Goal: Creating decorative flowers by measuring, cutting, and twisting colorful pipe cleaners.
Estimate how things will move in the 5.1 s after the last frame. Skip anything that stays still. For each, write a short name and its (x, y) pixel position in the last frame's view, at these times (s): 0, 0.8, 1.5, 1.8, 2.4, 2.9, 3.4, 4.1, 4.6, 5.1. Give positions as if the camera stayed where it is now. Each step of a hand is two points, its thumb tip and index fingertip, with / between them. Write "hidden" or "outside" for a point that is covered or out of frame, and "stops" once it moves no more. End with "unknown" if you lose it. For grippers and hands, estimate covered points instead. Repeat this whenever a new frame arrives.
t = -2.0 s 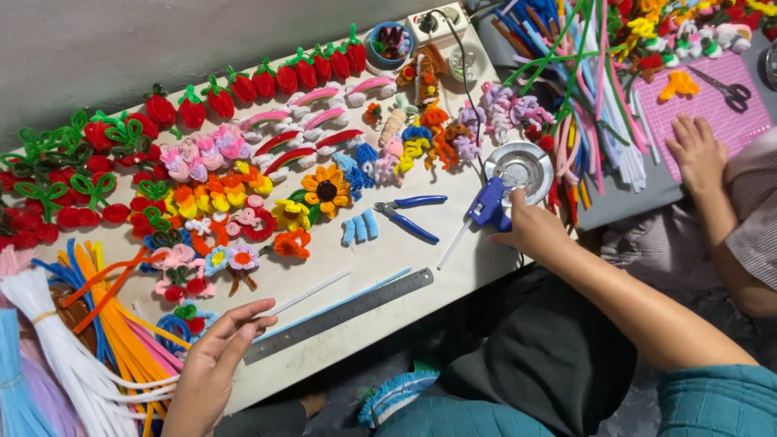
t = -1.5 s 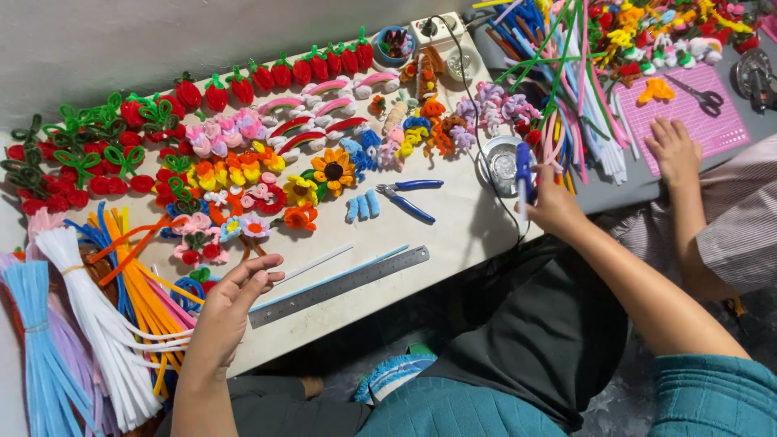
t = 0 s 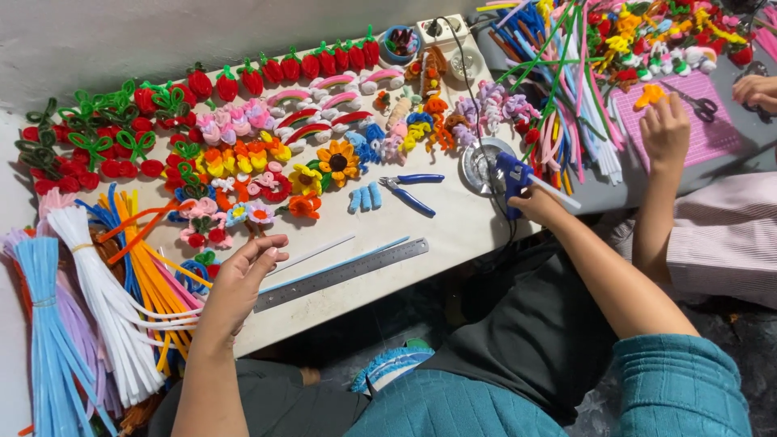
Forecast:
blue hot glue gun: (514, 176) (490, 185) (474, 189) stops
red pipe cleaner cherries with green leaves: (529, 136) (529, 136) (529, 136) (529, 136) (529, 136) (529, 136) (529, 136) (520, 107) (513, 86) (493, 68)
pink and purple pipe cleaner figure: (520, 109) (520, 109) (520, 109) (520, 109) (520, 109) (520, 109) (520, 109) (520, 109) (496, 82) (513, 111)
left hand: (275, 250)/(286, 236) (294, 241)/(302, 230) (293, 247)/(303, 233) (294, 247)/(302, 234) (297, 241)/(307, 236) (295, 245)/(303, 232) (297, 245)/(305, 234) stops
right hand: (509, 204)/(519, 194) (495, 212)/(509, 201) (482, 219)/(494, 203) (495, 159)/(500, 158) (505, 109)/(502, 107) (494, 115)/(492, 106) (450, 124)/(459, 116) (503, 136)/(502, 119) (520, 94)/(520, 84) (496, 83)/(508, 59)

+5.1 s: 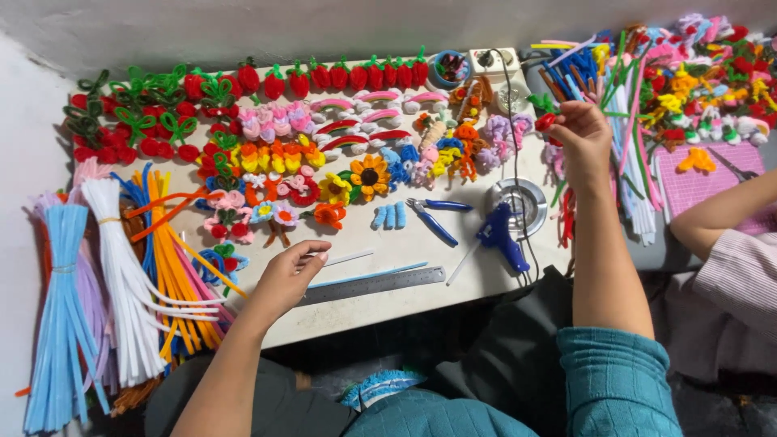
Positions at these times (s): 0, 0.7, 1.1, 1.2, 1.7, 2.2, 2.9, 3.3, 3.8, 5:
red pipe cleaner cherries with green leaves: (545, 115) (337, 226) (269, 201) (197, 168) (154, 142) (146, 134) stops
pink and purple pipe cleaner figure: (552, 158) (552, 158) (552, 158) (552, 158) (552, 158) (552, 158) (555, 134) (520, 121) (528, 121) (524, 130)
left hand: (323, 257)/(331, 247) (345, 248)/(332, 223) (281, 214)/(273, 196) (209, 181)/(200, 163) (160, 161)/(155, 154) (185, 173)/(182, 160) (401, 315)/(383, 259) (188, 177)/(187, 158) outside unknown
right hand: (544, 128)/(561, 107) (350, 238)/(341, 232) (381, 253)/(368, 225) (400, 253)/(391, 224) (410, 245)/(399, 216) (497, 168)/(497, 164) (557, 143)/(557, 143) (510, 135)/(512, 121) (500, 147)/(497, 137) (461, 174)/(455, 163)

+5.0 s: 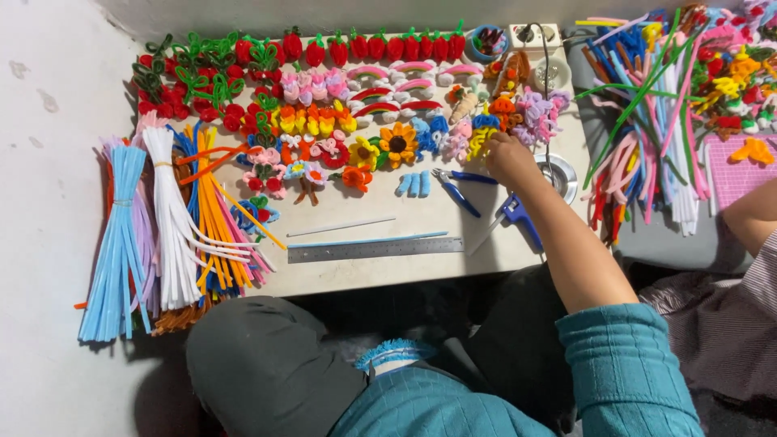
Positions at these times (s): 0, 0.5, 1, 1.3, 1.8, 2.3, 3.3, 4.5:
thin white stick: (341, 227) (341, 227) (341, 227) (378, 227) (341, 192) (288, 221) (281, 211) (268, 231)
small folded light blue pipe cleaner piece: (425, 183) (425, 183) (425, 183) (425, 183) (425, 183) (425, 183) (433, 181) (393, 225)
right hand: (490, 156)/(484, 145) (428, 201)/(422, 194) (399, 232)/(395, 225) (413, 246)/(414, 241) (405, 229)/(404, 225) (456, 186)/(457, 183) (442, 195)/(432, 174) (394, 238)/(387, 223)

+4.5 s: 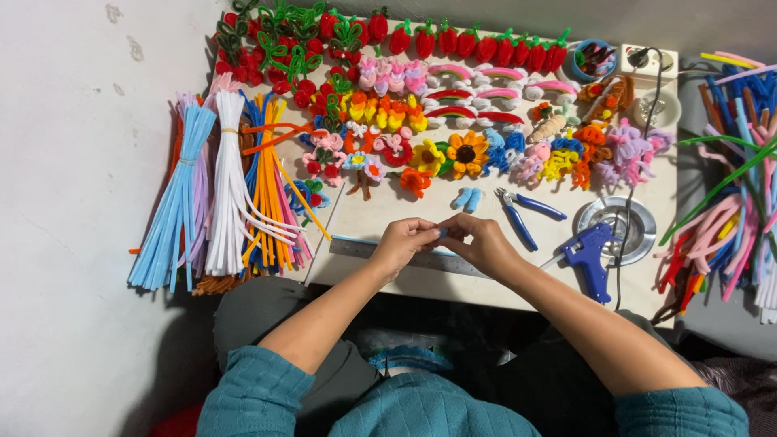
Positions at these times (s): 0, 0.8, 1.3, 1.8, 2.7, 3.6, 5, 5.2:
long light blue pipe cleaner: (364, 242) (401, 249) (424, 224) (456, 191) (468, 189) (485, 197) (399, 259) (394, 259)
small folded light blue pipe cleaner piece: (441, 232) (488, 197) stops
left hand: (440, 233)/(441, 229) (352, 239)/(360, 237) (378, 235)/(384, 231) (435, 243)/(434, 240) (455, 256)/(456, 257) (456, 263)/(462, 267) (364, 295)/(367, 251) (358, 294)/(364, 250)
right hand: (440, 246)/(436, 230) (438, 262)/(437, 248) (465, 233)/(462, 222) (470, 198)/(466, 199) (472, 190)/(467, 189) (487, 190)/(487, 200) (389, 254)/(388, 252) (385, 253)/(384, 252)

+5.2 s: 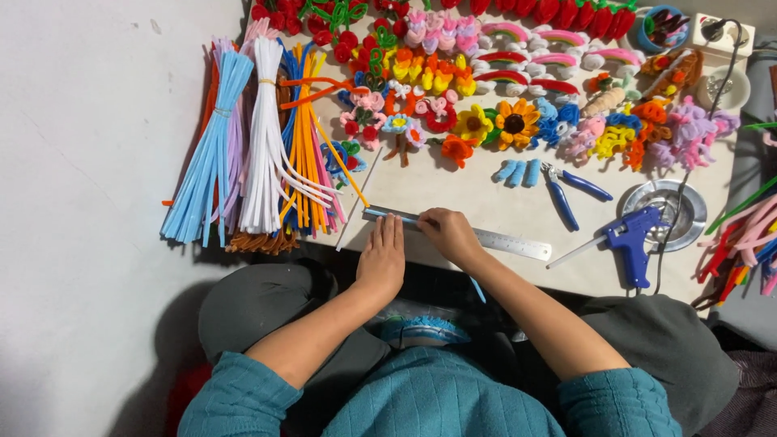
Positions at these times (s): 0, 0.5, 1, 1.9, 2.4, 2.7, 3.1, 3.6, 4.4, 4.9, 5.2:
long light blue pipe cleaner: (435, 231) (432, 228) (432, 230) (418, 222) (456, 223) (473, 220) (483, 228) (492, 234) (486, 228) (484, 233) (495, 247)
left hand: (388, 264)/(397, 219) (384, 258)/(395, 216) (392, 258)/(411, 220) (390, 257)/(409, 221) (445, 225)/(451, 223) (462, 218)/(468, 213) (477, 191)/(477, 188) (472, 186)/(473, 186) (475, 196)/(469, 188) (466, 198)/(467, 200) (465, 197)/(466, 196)
right hand: (420, 224)/(418, 223) (419, 223)/(417, 223) (428, 234)/(433, 228) (420, 227)/(423, 224) (460, 223)/(466, 226) (480, 219)/(484, 221) (492, 198)/(487, 198) (479, 201)/(476, 194) (473, 204)/(472, 211) (471, 212)/(469, 218) (468, 219)/(463, 225)

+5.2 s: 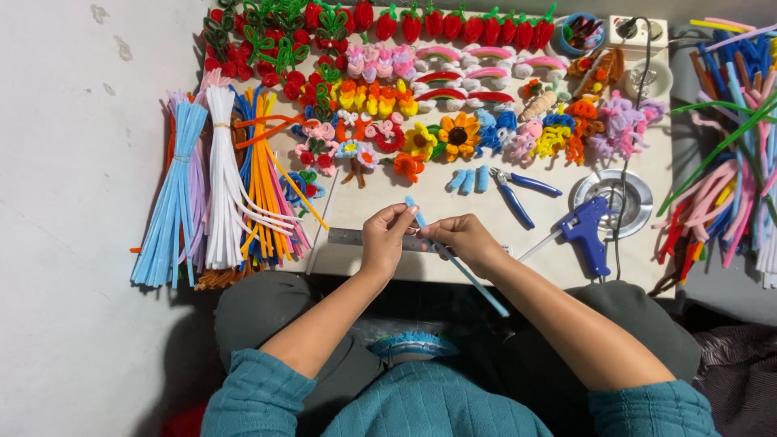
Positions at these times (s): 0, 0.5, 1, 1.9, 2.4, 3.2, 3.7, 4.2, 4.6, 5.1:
long light blue pipe cleaner: (450, 254) (438, 247) (416, 229) (420, 232) (422, 233) (428, 235) (429, 231) (429, 229) (435, 228) (439, 225)
left hand: (416, 209)/(418, 209) (410, 203)/(413, 204) (407, 199)/(409, 199) (424, 242)/(429, 240) (428, 231)/(431, 227) (436, 216)/(435, 213) (435, 217)/(434, 216) (435, 216)/(435, 217) (438, 215)/(437, 217) (444, 228)/(445, 221)
right hand: (420, 229)/(417, 237) (420, 231)/(419, 244) (414, 238)/(415, 259) (442, 246)/(438, 249) (449, 223)/(445, 218) (438, 212)/(438, 211) (442, 212)/(441, 211) (443, 214)/(442, 214) (442, 205)/(443, 206) (443, 200)/(445, 201)

